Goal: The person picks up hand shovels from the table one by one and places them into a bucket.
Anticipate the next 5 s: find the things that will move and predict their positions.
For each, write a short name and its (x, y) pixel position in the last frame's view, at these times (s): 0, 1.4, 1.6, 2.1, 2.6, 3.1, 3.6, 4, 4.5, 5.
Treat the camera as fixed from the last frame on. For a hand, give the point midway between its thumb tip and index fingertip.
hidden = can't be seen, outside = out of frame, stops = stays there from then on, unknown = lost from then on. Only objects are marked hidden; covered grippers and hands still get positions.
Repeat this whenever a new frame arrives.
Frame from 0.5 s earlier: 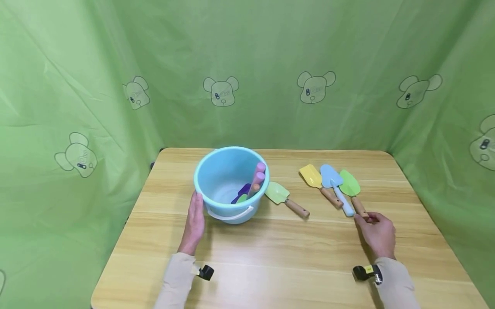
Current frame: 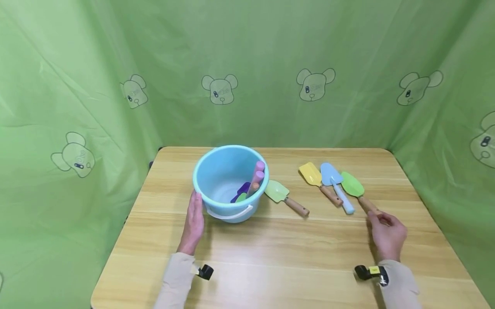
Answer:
bright green pointed trowel with wooden handle: (360, 196) (385, 201) (376, 195) (344, 186) (312, 178) (281, 176) (261, 181) (252, 183) (246, 190) (247, 192)
right hand: (380, 212) (420, 209) (414, 201) (387, 190) (355, 179) (322, 173) (300, 175) (286, 178) (273, 183) (265, 187)

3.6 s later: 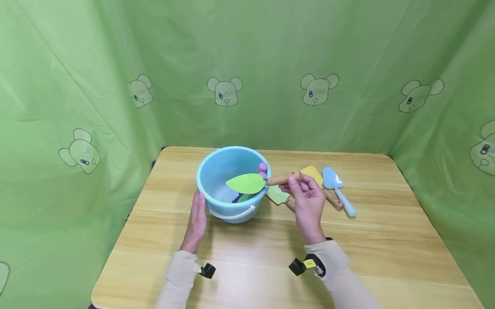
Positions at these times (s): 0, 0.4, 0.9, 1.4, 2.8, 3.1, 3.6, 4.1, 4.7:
bright green pointed trowel with wooden handle: (265, 182) (256, 184) (250, 191) (250, 192) stops
pale green trowel with wooden handle: (286, 202) (286, 202) (286, 202) (286, 202) (286, 202) (286, 202) (291, 201) (294, 200) (310, 200)
right hand: (303, 176) (290, 179) (276, 184) (268, 188) (310, 200) (325, 214) (315, 215) (315, 213) (328, 208)

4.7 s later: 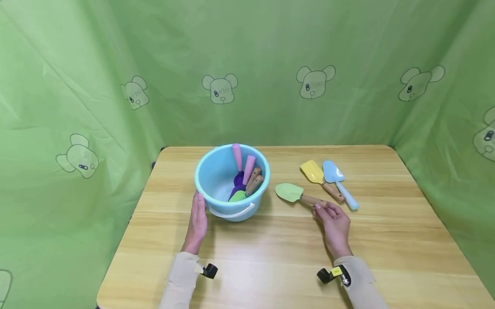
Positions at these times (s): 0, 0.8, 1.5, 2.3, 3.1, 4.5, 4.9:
pale green trowel with wooden handle: (302, 197) (311, 195) (313, 185) (293, 177) (270, 177) (247, 190) (244, 194)
right hand: (329, 203) (346, 192) (354, 183) (336, 172) (309, 170) (265, 180) (265, 179)

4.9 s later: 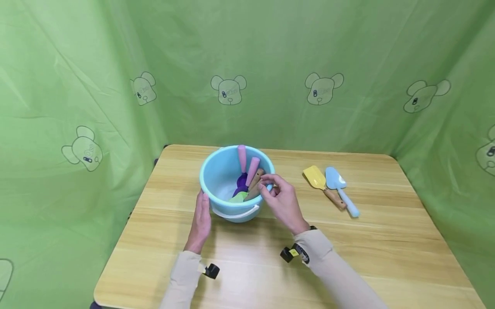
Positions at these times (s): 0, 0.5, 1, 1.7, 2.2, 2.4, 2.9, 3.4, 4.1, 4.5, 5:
light blue plastic trowel: (340, 190) (340, 190) (340, 190) (347, 189) (347, 190) (349, 191) (363, 195) (369, 197) (357, 190) (341, 185) (320, 177)
right hand: (271, 182) (294, 183) (362, 205) (363, 213) (362, 209) (367, 208) (384, 202) (393, 205) (386, 197) (374, 188) (357, 177)

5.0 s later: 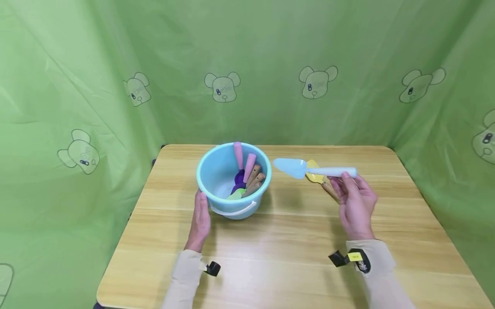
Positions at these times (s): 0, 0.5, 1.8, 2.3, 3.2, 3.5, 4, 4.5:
light blue plastic trowel: (313, 171) (282, 170) (249, 188) (246, 194) stops
right hand: (353, 170) (322, 165) (270, 177) (269, 183) (357, 203) (355, 199) (345, 197) (351, 196)

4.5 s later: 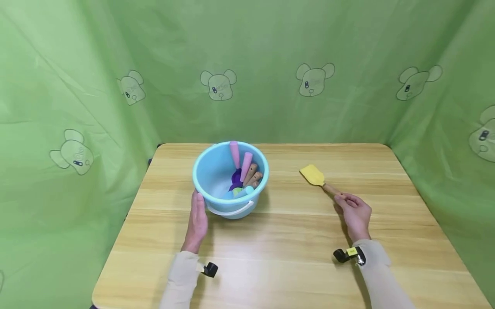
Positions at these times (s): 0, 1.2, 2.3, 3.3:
yellow shovel with wooden handle: (323, 185) (318, 193) (288, 177) (245, 185)
right hand: (348, 194) (350, 197) (328, 175) (276, 179)

